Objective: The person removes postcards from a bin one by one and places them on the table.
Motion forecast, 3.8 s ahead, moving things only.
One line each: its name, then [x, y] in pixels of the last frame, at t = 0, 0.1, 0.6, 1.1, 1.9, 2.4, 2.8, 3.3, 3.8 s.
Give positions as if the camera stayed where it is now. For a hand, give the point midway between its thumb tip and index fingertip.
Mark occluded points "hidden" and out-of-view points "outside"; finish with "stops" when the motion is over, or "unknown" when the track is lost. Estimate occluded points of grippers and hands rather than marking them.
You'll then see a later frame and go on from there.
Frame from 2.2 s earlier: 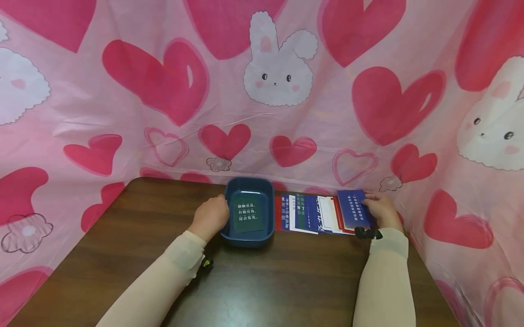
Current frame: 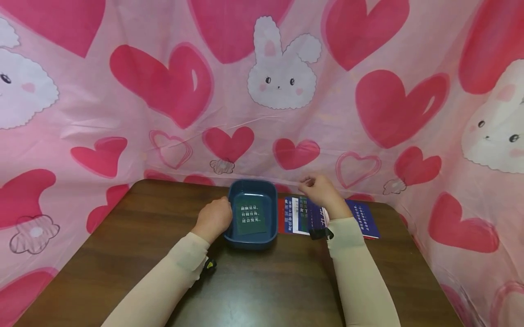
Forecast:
dark green postcard with white text: [251, 214] [251, 214] [251, 214] [244, 217] [249, 214] [260, 198] [296, 187] [344, 194] [367, 212]
right hand: [299, 185] [289, 185] [246, 194] [240, 205] [250, 196] [262, 182] [302, 174] [355, 182] [380, 201]

